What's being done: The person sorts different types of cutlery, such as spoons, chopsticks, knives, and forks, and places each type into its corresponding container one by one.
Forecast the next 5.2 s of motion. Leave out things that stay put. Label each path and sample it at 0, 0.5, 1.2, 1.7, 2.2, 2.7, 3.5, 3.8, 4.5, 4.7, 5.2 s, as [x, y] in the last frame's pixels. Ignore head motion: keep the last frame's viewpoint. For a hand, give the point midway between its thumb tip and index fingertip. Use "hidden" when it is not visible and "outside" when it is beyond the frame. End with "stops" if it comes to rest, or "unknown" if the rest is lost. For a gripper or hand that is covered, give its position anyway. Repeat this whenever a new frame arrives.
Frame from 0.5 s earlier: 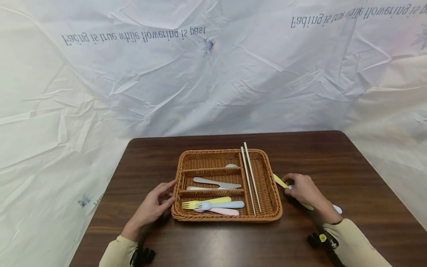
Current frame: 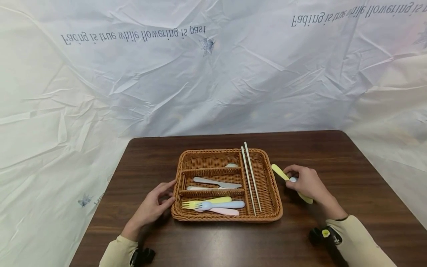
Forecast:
yellow plastic spoon: [292, 183] [289, 174] [274, 160] [255, 153] [235, 147] [220, 147] [218, 166] stops
right hand: [288, 179] [288, 170] [271, 157] [252, 150] [231, 145] [216, 147] [210, 149] [211, 149] [222, 146] [228, 145] [252, 145]

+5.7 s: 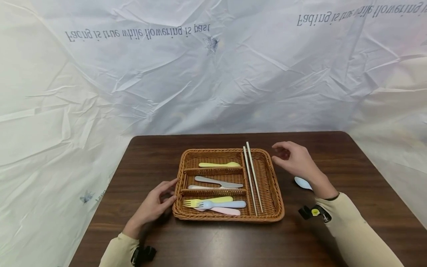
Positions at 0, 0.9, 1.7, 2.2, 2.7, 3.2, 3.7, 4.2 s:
light blue plastic spoon: [320, 194] [320, 194] [320, 194] [320, 193] [313, 183] [293, 168] [270, 158] [254, 156]
right hand: [275, 154] [298, 170] [304, 185] [304, 184] [297, 173] [276, 160] [250, 150] [234, 148]

